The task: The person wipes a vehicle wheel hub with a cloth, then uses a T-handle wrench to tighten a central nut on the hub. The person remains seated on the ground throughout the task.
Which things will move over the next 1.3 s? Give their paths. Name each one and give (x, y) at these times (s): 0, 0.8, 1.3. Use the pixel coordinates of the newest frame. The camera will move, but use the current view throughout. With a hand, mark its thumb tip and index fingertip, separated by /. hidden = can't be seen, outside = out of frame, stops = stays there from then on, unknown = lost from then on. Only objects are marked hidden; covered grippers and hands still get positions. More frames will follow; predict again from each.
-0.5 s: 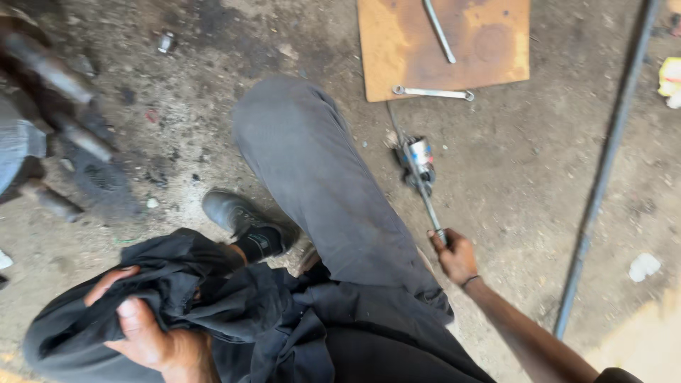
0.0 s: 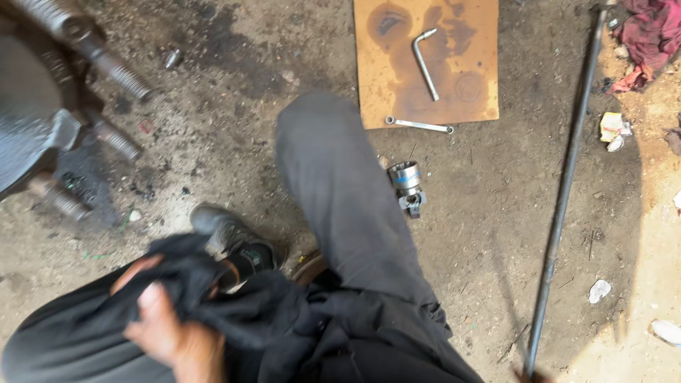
dark cloth rag: (202, 289) (24, 199) hidden
long flat-tipped metal rod: (509, 303) outside outside
left hand: (148, 281)/(147, 260) outside unknown
right hand: (509, 351)/(518, 368) (277, 176)/(296, 181) (333, 98)/(342, 104)

